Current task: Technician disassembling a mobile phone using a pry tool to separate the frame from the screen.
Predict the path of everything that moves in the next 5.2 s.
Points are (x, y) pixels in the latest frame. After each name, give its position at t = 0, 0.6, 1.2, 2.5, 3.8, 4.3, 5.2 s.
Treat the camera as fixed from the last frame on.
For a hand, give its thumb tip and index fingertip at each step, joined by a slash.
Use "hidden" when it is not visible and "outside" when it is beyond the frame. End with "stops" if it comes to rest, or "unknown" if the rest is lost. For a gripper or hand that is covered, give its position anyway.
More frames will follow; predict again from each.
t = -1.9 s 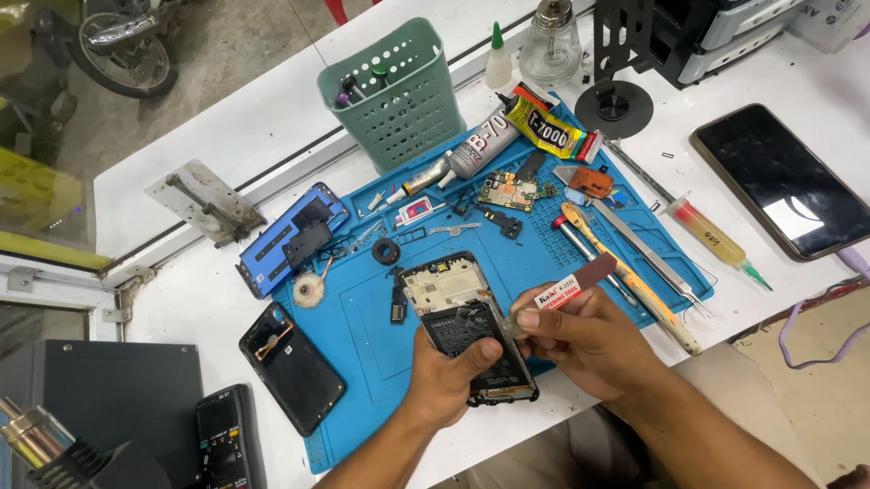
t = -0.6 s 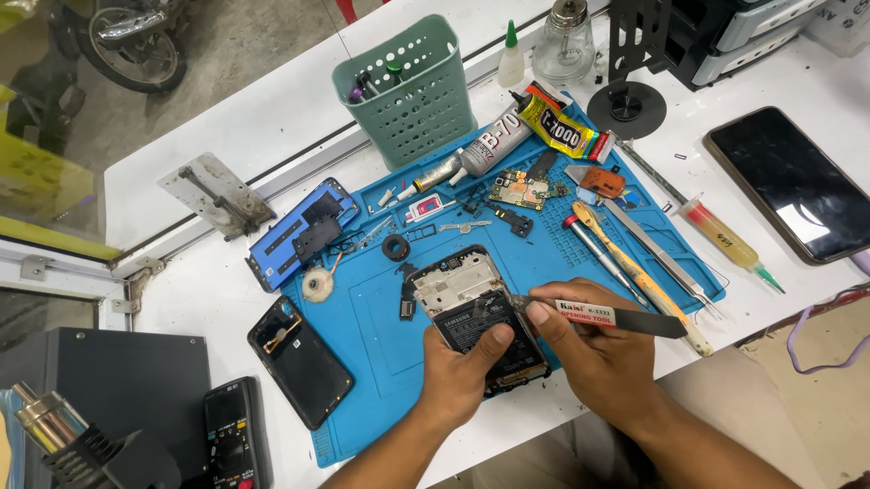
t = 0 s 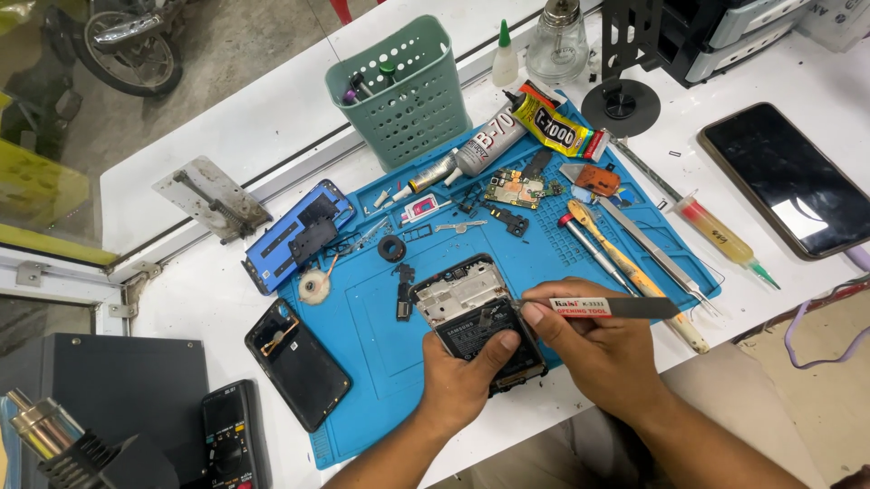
opened phone frame with battery: (480, 323) (481, 325) (474, 328) (475, 328) (428, 296) (430, 298) (435, 300)
flat metal Kaisi pry tool: (595, 307) (594, 300) (578, 281) (571, 283) (570, 320) (566, 320) (563, 314)
left hand: (512, 331)/(505, 304) (515, 336)/(506, 301) (501, 337)/(505, 294) (510, 346)/(516, 309) (444, 293)/(451, 273) (450, 296)/(457, 276) (457, 300)/(462, 281)
right hand: (530, 311)/(524, 299) (530, 309)/(523, 305) (540, 303)/(526, 295) (535, 307)/(525, 305) (512, 316)/(505, 306) (505, 315)/(500, 303) (504, 316)/(499, 307)

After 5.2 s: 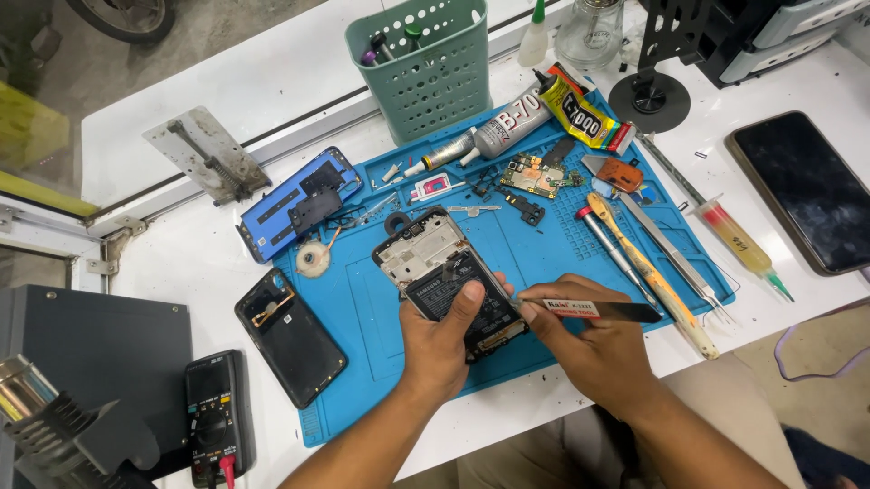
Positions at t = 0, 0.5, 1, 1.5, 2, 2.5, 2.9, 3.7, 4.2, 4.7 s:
flat metal Kaisi pry tool: (585, 310) (589, 301) (589, 309) (588, 302) (585, 293) (588, 296) (584, 294) (595, 312) (586, 334) (590, 309)
left hand: (475, 286)/(477, 267) (482, 288)/(482, 267) (478, 288)/(482, 270) (479, 287)/(480, 267) (480, 288)/(482, 272) (479, 296)/(483, 277) (481, 293)/(485, 279) (475, 286)/(482, 269) (471, 283)/(459, 252) (473, 286)/(461, 252)

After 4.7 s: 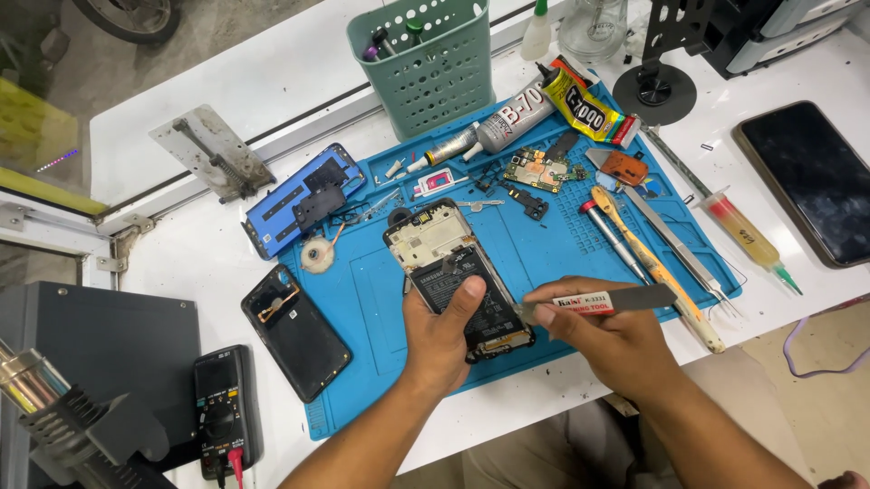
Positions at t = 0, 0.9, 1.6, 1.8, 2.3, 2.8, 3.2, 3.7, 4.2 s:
flat metal Kaisi pry tool: (594, 303) (591, 293) (587, 292) (586, 291) (582, 289) stops
left hand: (476, 280)/(464, 247) (483, 270)/(478, 256) (482, 271)/(477, 254) (483, 274)/(478, 260) (479, 271)/(479, 257) (476, 283)/(473, 256) (477, 284)/(467, 246) (477, 284)/(472, 252) (476, 285)/(472, 253)

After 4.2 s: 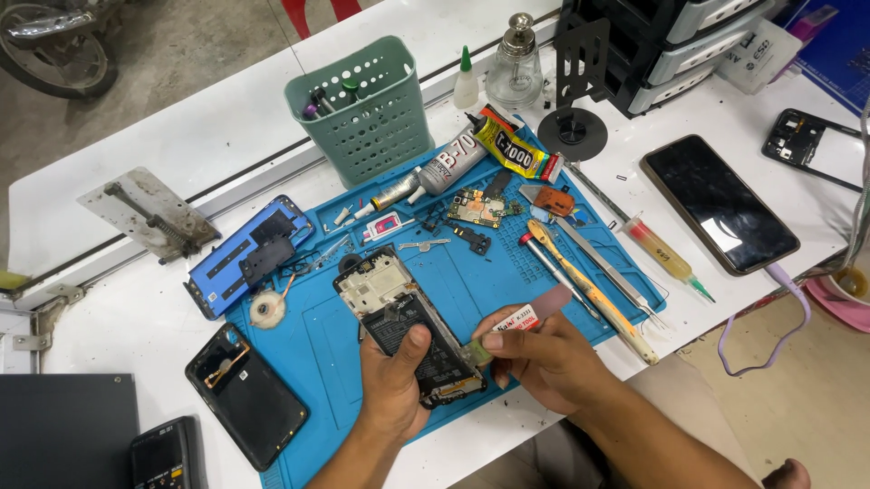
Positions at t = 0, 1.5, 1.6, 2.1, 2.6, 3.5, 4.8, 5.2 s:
opened phone frame with battery: (409, 326) (411, 327) (411, 327) (410, 326) (408, 323) (408, 306) (389, 312) (390, 314)
flat metal Kaisi pry tool: (519, 321) (519, 322) (518, 322) (518, 319) (530, 326) (524, 358) (513, 371) (523, 347)
left hand: (421, 326)/(418, 294) (422, 328)/(428, 302) (422, 328)/(426, 298) (421, 326)/(428, 300) (409, 320)/(410, 285) (424, 335)/(360, 298) (435, 330)/(377, 286) (436, 334)/(378, 289)
right hand: (487, 340)/(478, 338) (487, 341)/(476, 339) (487, 341)/(477, 341) (488, 338)/(478, 336) (486, 337)/(476, 339) (490, 347)/(478, 327) (483, 359)/(465, 343) (477, 346)/(466, 337)

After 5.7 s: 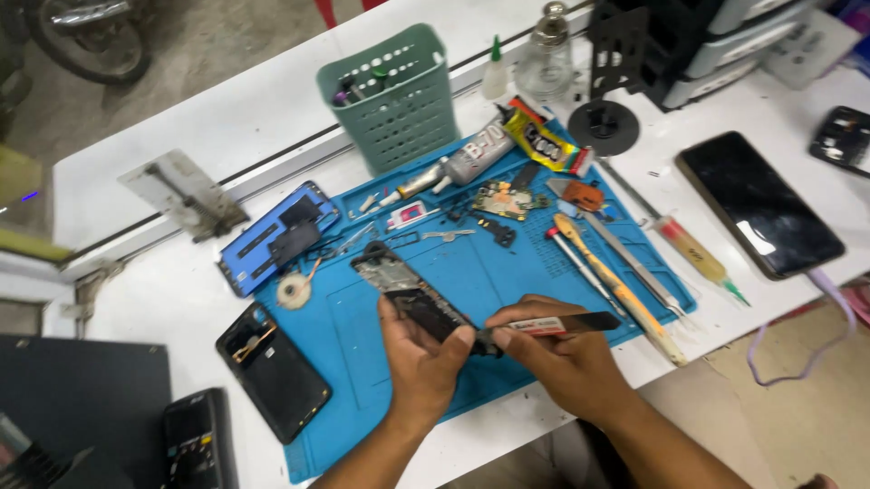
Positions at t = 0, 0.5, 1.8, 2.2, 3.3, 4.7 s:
flat metal Kaisi pry tool: (548, 325) (537, 367) (553, 362) (547, 365) (535, 372) (544, 349)
right hand: (497, 331)/(485, 327) (490, 350)/(474, 335) (500, 349)/(484, 330) (497, 352)/(482, 332) (500, 355)/(489, 333) (489, 345)/(477, 331)

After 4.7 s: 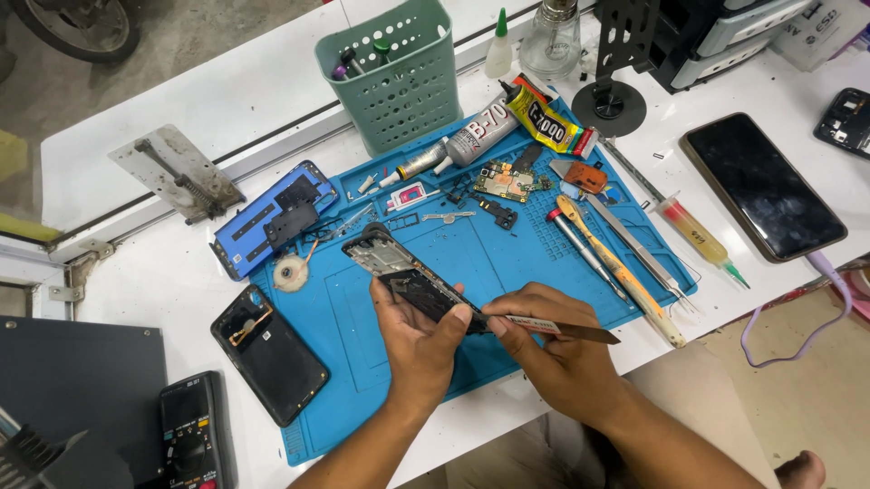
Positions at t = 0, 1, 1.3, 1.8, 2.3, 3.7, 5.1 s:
flat metal Kaisi pry tool: (548, 327) (543, 334) (547, 320) (549, 304) (545, 304) (566, 319) (541, 353)
left hand: (461, 306)/(400, 255) (464, 308)/(404, 262) (464, 309)/(411, 270) (464, 309)/(408, 266) (463, 311)/(409, 263) (462, 314)/(404, 266) (481, 316)/(415, 265)
right hand: (492, 323)/(480, 309) (492, 325)/(480, 311) (496, 317)/(482, 307) (497, 314)/(486, 313) (494, 316)/(488, 323) (523, 313)/(501, 301) (484, 330)/(473, 316)

